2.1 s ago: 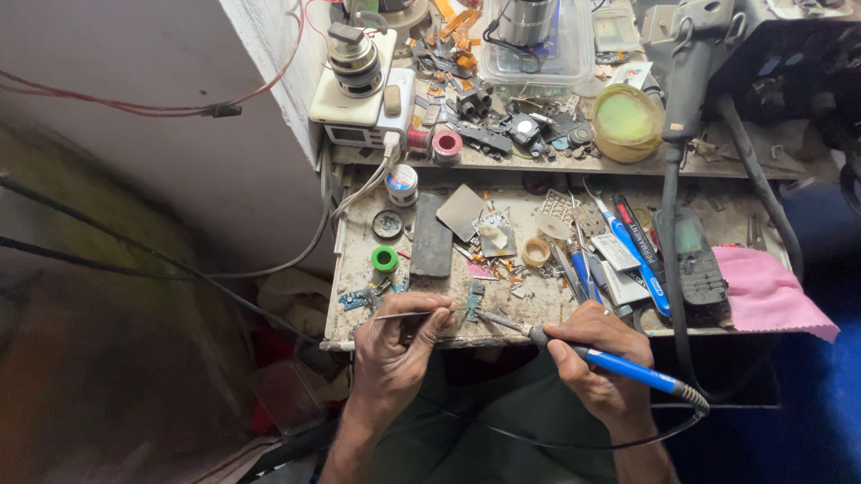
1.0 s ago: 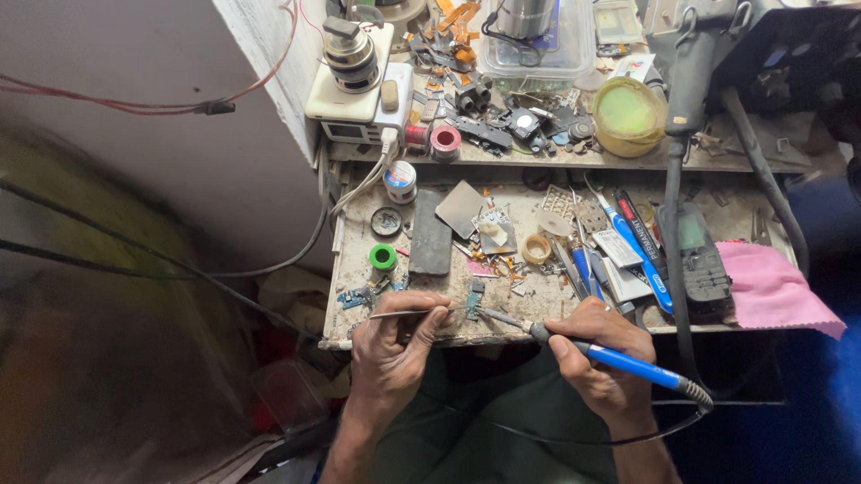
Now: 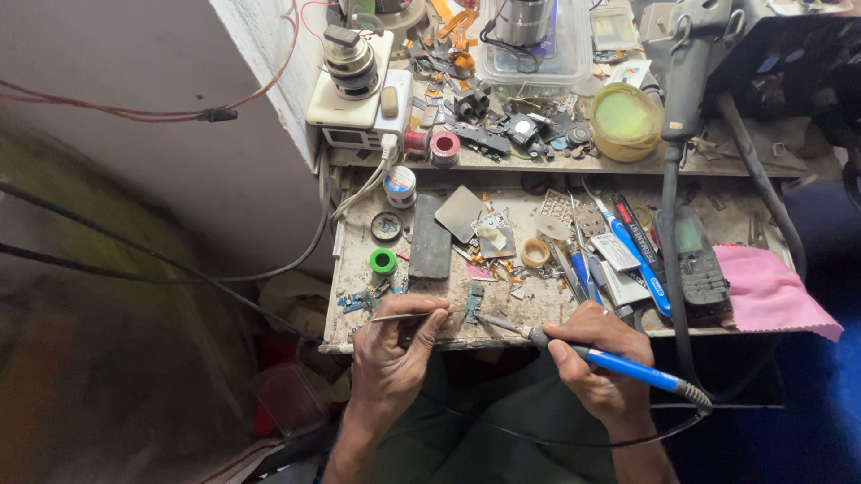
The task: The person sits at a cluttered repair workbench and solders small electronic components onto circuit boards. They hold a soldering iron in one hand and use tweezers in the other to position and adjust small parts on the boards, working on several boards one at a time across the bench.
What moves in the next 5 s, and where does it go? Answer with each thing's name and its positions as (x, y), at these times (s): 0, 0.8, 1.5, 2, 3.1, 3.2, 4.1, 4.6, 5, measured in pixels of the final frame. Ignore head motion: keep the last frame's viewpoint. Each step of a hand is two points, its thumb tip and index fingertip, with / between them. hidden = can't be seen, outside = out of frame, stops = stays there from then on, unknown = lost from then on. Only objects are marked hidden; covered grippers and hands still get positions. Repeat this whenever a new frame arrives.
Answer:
metal tweezers: (408, 316) (408, 313) (401, 312) (390, 317) (395, 315) (393, 315) (415, 308) (422, 307) (423, 307)
left hand: (441, 318)/(435, 307) (440, 315)/(434, 304) (434, 317)/(427, 302) (424, 320)/(420, 308) (430, 318)/(426, 306) (430, 318)/(424, 306) (447, 312)/(441, 302) (453, 310)/(442, 298) (454, 310)/(446, 300)
right hand: (553, 343)/(552, 329) (553, 342)/(550, 327) (547, 344)/(545, 331) (545, 348)/(546, 336) (545, 346)/(544, 333) (545, 346)/(545, 332) (563, 333)/(561, 319) stops

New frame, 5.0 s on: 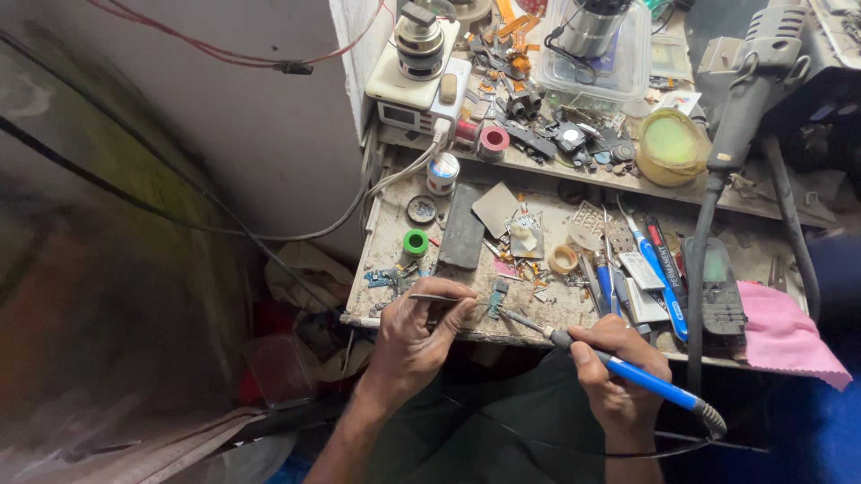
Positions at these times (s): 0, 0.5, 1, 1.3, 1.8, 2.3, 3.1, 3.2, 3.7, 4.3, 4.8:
metal tweezers: (441, 298) (441, 298) (442, 298) (441, 297) (442, 297) (442, 297) (433, 304) (432, 303) (432, 303) (428, 303) (479, 275)
left hand: (472, 306)/(465, 295) (472, 306)/(464, 294) (471, 306)/(463, 293) (469, 306)/(462, 294) (471, 306)/(464, 294) (469, 306)/(463, 293) (462, 309)/(456, 296) (458, 310)/(454, 296) (459, 310)/(455, 296) (457, 311)/(453, 298) (467, 298)/(465, 275)
right hand: (577, 344)/(576, 330) (576, 344)/(576, 331) (576, 345)/(575, 331) (574, 346)/(573, 332) (575, 343)/(574, 331) (577, 345)/(575, 331) (578, 354)/(579, 335) (575, 353)/(575, 336) (575, 353)/(574, 338) (575, 348)/(575, 335) (593, 336)/(604, 314)

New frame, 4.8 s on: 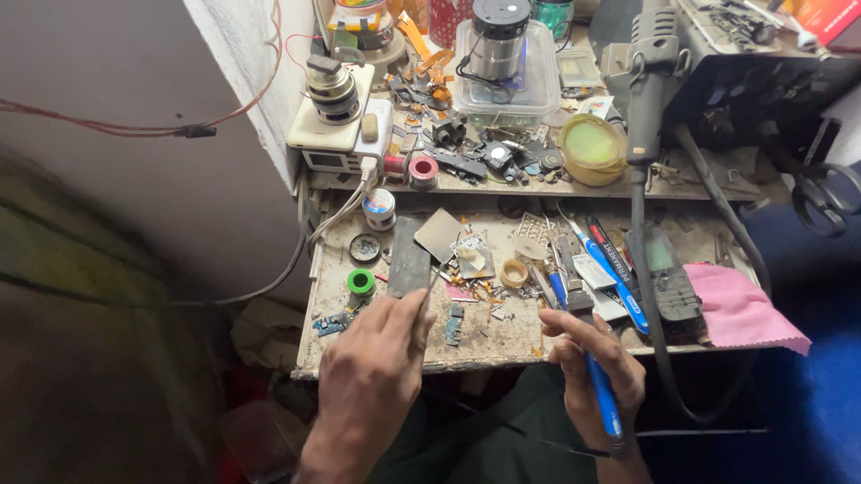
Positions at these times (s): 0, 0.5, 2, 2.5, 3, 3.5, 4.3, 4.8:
blue soldering iron: (593, 363) (594, 366) (586, 356) (571, 337) (591, 359) (604, 353) (597, 354) (590, 352)
left hand: (424, 325)/(417, 301) (437, 320)/(430, 296) (431, 106)/(424, 105) (400, 0)/outside (444, 6)/(443, 22) (507, 317)/(506, 314) (451, 317)/(446, 308) (418, 349)/(405, 345)
right hand: (560, 340)/(565, 315) (557, 335)/(563, 321) (559, 326)/(565, 317) (548, 325)/(555, 319) (571, 334)/(575, 325) (581, 335)/(589, 319) (567, 332)/(580, 321) (560, 330)/(573, 321)

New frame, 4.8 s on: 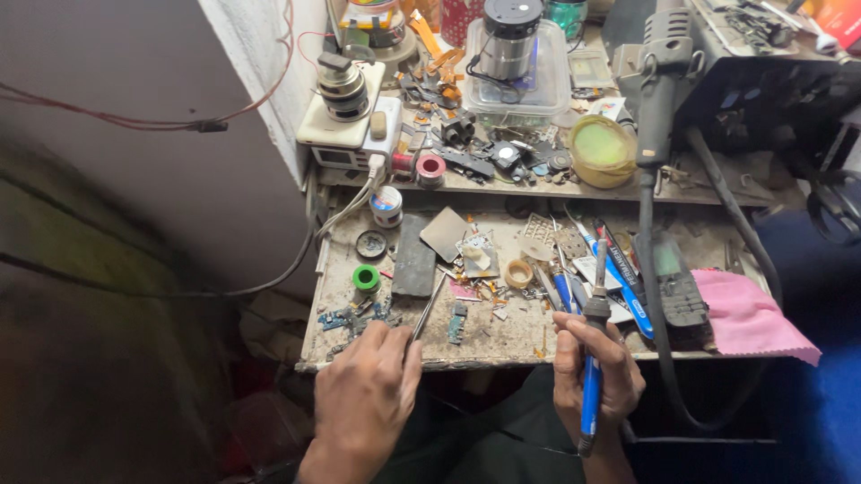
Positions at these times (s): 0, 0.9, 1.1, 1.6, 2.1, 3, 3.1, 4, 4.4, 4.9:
blue soldering iron: (593, 356) (591, 355) (589, 355) (592, 367) (598, 367) (590, 372) stops
metal tweezers: (425, 312) (433, 301) (414, 285) (359, 327) (369, 323) (393, 343) stops
left hand: (420, 347)/(407, 343) (433, 328)/(426, 321) (422, 318)/(424, 311) (413, 332)/(418, 309) (425, 327)/(421, 314) (439, 343)/(418, 336) stops
right hand: (564, 333)/(577, 324) (562, 332)/(571, 321) (560, 331)/(570, 321) (563, 353)/(578, 316) (563, 348)/(564, 332) (546, 355)/(547, 342) stops

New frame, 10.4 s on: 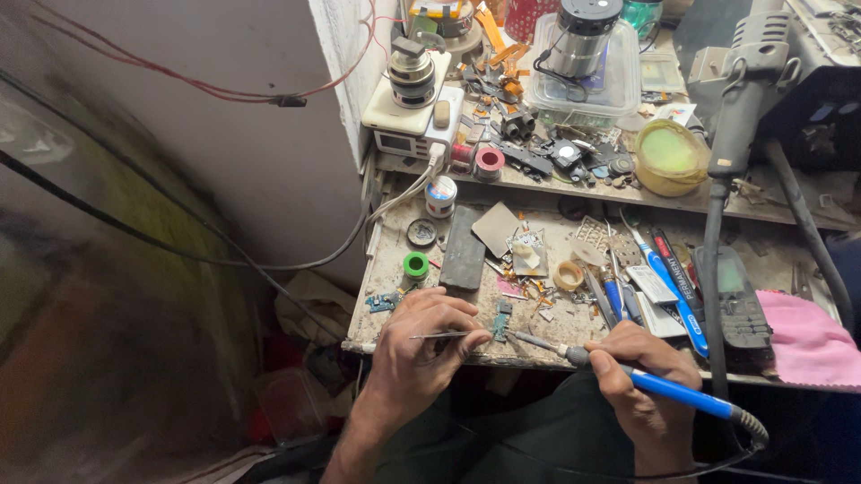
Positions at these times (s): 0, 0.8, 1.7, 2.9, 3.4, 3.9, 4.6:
metal tweezers: (445, 336) (392, 320) (407, 259) (409, 260) (438, 264) (447, 274) (424, 275)
green wire spool: (416, 266) (416, 266) (416, 267) (405, 264) (433, 254) (445, 273) (438, 262)
left hand: (487, 338)/(469, 328) (433, 310)/(422, 304) (418, 281)/(409, 253) (413, 279)/(426, 252) (447, 276)/(451, 236) (454, 288)/(461, 260) (439, 283)/(444, 248)

